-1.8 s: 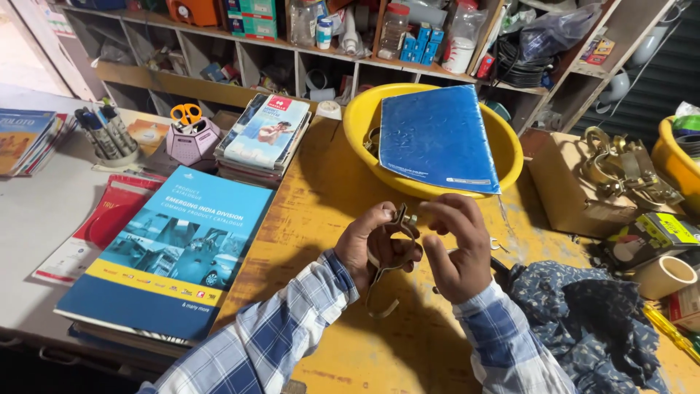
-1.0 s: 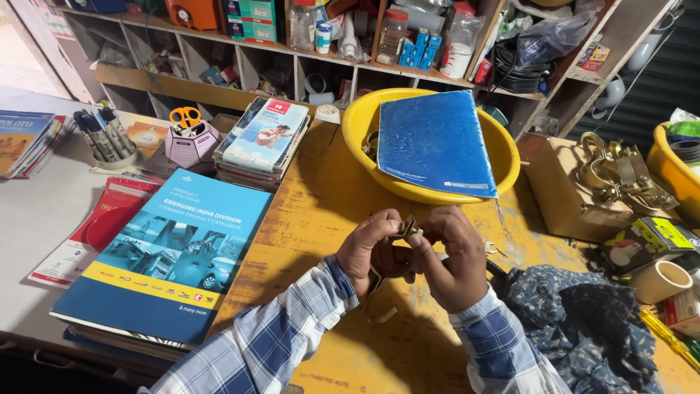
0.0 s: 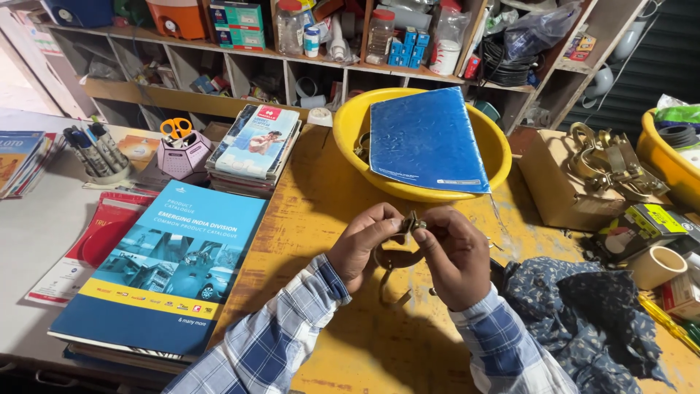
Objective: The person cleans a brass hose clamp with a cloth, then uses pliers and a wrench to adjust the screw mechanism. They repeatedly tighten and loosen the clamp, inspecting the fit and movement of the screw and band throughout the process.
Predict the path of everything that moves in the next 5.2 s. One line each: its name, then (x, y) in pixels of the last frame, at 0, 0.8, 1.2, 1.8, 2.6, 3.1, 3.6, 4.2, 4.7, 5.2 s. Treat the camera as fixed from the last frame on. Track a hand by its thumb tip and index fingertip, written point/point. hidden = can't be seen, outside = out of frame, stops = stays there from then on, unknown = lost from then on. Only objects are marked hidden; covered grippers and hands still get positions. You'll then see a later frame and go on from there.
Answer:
brass hose clamp: (399, 252) (416, 238) (417, 233) (419, 233) (425, 242) (423, 243) (426, 247) (424, 252) (426, 263) (427, 264)
silver open-end wrench: (469, 248) (469, 248) (469, 248) (459, 241) (475, 229) (447, 237) (460, 236) (477, 276) (501, 264) (472, 262)
left hand: (394, 222)/(400, 225) (427, 248)/(409, 210) (427, 253)/(412, 212) (427, 259)/(414, 216) (433, 271)/(422, 231) (430, 271)/(423, 231) (431, 276)/(424, 233) (427, 273)/(424, 234) (427, 283)/(428, 247) (427, 282)/(429, 244)
right hand: (418, 232)/(419, 225) (424, 228)/(424, 225) (467, 216)/(461, 210) (465, 250)/(462, 239) (479, 230)/(474, 228) (464, 237)/(466, 237) (476, 240)/(466, 228) (479, 283)/(479, 270) (485, 277)/(487, 271) (466, 269)/(467, 253)

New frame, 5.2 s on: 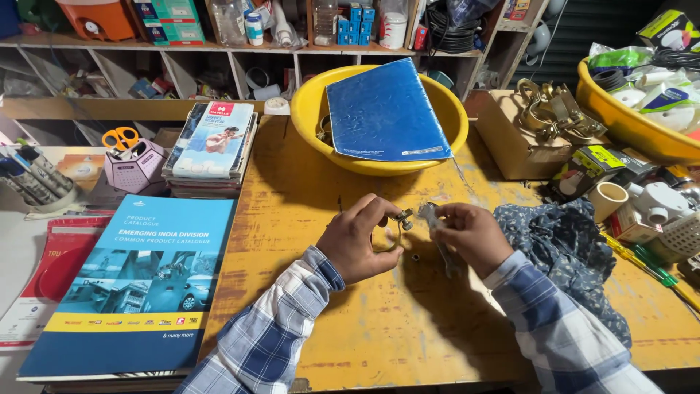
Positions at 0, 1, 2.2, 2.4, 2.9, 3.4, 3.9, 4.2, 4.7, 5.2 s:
brass hose clamp: (397, 231) (397, 241) (399, 240) (401, 252) (398, 239) (403, 253) (414, 256) (408, 262) (398, 275) (406, 268)
silver open-end wrench: (436, 220) (467, 220) (461, 218) (448, 213) (476, 186) (439, 115) (442, 105) (362, 38) (270, 183) (290, 182)
blue Bosch catalogue: (385, 113) (385, 113) (385, 113) (385, 113) (385, 113) (380, 117) (381, 106) (323, 60) (182, 246) (150, 277)
left hand: (400, 249)/(395, 212) (394, 262)/(399, 224) (399, 260)/(404, 227) (400, 270)/(411, 232) (396, 263)/(398, 224) (398, 272)/(403, 234) (407, 281)/(416, 239) (402, 281)/(412, 249) (407, 286)/(421, 256) (418, 272)/(425, 254)
right hand: (436, 230)/(435, 215) (467, 220)/(476, 211) (465, 215)/(469, 213) (459, 202)/(458, 198) (464, 188)/(457, 189) (426, 131)/(447, 125) (422, 124)/(425, 109) (353, 89)/(348, 49) (277, 206)/(285, 210) (233, 248)/(234, 244)

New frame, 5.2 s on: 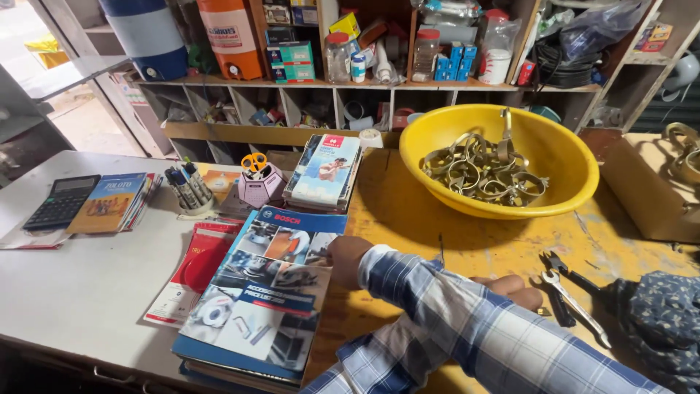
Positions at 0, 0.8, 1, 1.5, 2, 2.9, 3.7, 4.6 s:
brass hose clamp: (509, 318) (530, 308) (493, 308) (502, 296) (501, 300) (522, 302) (509, 294) (497, 272)
silver open-end wrench: (398, 218) (436, 222) (447, 223) (551, 286) (542, 291) (551, 292) (564, 278) (550, 228)
silver open-end wrench: (575, 309) (575, 309) (575, 309) (575, 309) (575, 309) (575, 309) (575, 309) (608, 279)
left hand: (524, 326)/(532, 306) (522, 329)/(526, 299) (500, 322)/(508, 277) (493, 315)/(505, 279) (489, 314)/(509, 283) (490, 318)/(521, 294) (498, 307)/(519, 280) (500, 292)/(503, 249)
right hand: (332, 271)/(333, 266) (315, 276)/(316, 256) (466, 286)/(437, 243) (571, 301)/(560, 285) (559, 313)/(550, 301) (567, 307)/(544, 290) (570, 279)/(560, 254) (609, 280)/(587, 266)

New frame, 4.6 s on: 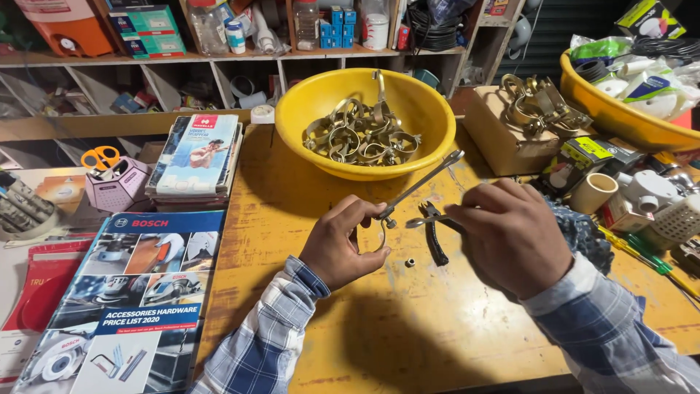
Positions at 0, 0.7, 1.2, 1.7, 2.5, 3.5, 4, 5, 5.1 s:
brass hose clamp: (382, 232) (382, 233) (383, 233) (386, 240) (385, 259) (382, 260) (375, 255) stops
silver open-end wrench: (421, 183) (422, 186) (422, 187) (415, 207) (415, 235) (410, 239) stops
silver open-end wrench: (434, 219) (414, 220) (407, 225) (418, 229) (422, 249) (428, 255) (395, 309) stops
left hand: (386, 250)/(384, 209) (392, 255)/(386, 213) (394, 255)/(387, 214) (391, 264)/(387, 225) (392, 287)/(388, 253) (384, 288)/(380, 254) (382, 285)/(375, 247) stops
right hand: (468, 222)/(450, 213) (449, 233)/(427, 219) (433, 242)/(435, 236) (449, 228)/(436, 222) (440, 249)/(430, 241) (431, 238)/(425, 232) (428, 241)/(421, 237) (452, 235)/(453, 227) (448, 237)/(450, 231)

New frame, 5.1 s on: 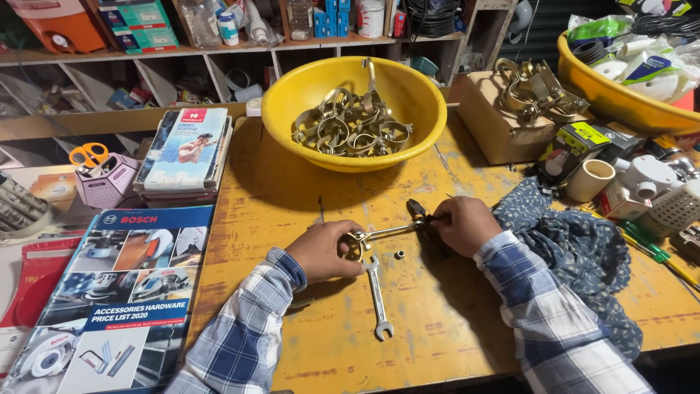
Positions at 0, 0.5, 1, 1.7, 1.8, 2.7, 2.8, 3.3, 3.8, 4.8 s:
silver open-end wrench: (394, 230) (394, 229) (389, 226) (384, 227) (383, 228) (372, 229) (372, 228) (366, 231) (368, 230) (384, 223)
silver open-end wrench: (377, 298) (377, 298) (377, 298) (387, 279) (383, 280) (407, 277) (407, 277) (407, 277) (407, 277) (400, 241)
left hand: (362, 271)/(361, 237) (363, 271)/(360, 239) (364, 267)/(357, 238) (357, 269)/(354, 236) (357, 271)/(353, 235) (353, 269)/(352, 229) (351, 269)/(352, 230) (349, 268)/(348, 230) (350, 268)/(351, 231) (353, 267)/(353, 233)
right hand: (433, 225)/(436, 219) (433, 225)/(435, 219) (427, 233)/(430, 227) (400, 297)/(405, 288) (400, 302)/(394, 284) (386, 231)/(378, 224) (387, 232)/(378, 225) (383, 232)/(374, 228) (381, 232)/(372, 227) (414, 245)/(415, 245)

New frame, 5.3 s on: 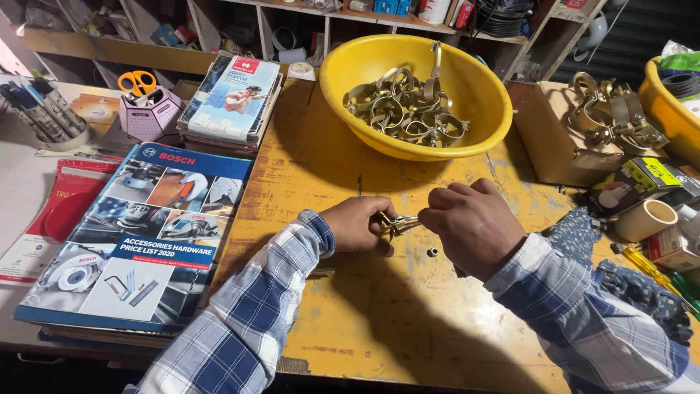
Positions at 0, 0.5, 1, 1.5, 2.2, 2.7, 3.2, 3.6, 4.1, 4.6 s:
silver open-end wrench: (409, 219) (409, 219) (409, 218) (425, 212) (428, 220) (426, 216) (423, 212) (424, 208) (435, 219) hidden
silver open-end wrench: (413, 224) (404, 226) (412, 222) (428, 222) (421, 215) (423, 215) (425, 216) (427, 217) (431, 210) hidden
left hand: (390, 254)/(393, 225) (391, 254)/(393, 224) (390, 250)/(394, 224) (392, 238)/(394, 215) (393, 242)/(394, 221) (392, 243)/(393, 223) (391, 235)/(395, 214) (391, 233)/(393, 214) (395, 238)/(397, 217) (389, 238)/(393, 222)
right hand: (438, 230)/(431, 229) (432, 239)/(425, 234) (437, 224)/(430, 223) (440, 228)/(440, 222) (452, 213)/(448, 215) (412, 225)/(420, 225) (443, 218)/(438, 212) (446, 223)/(441, 215) (461, 208)/(449, 207) (411, 208)/(420, 217)

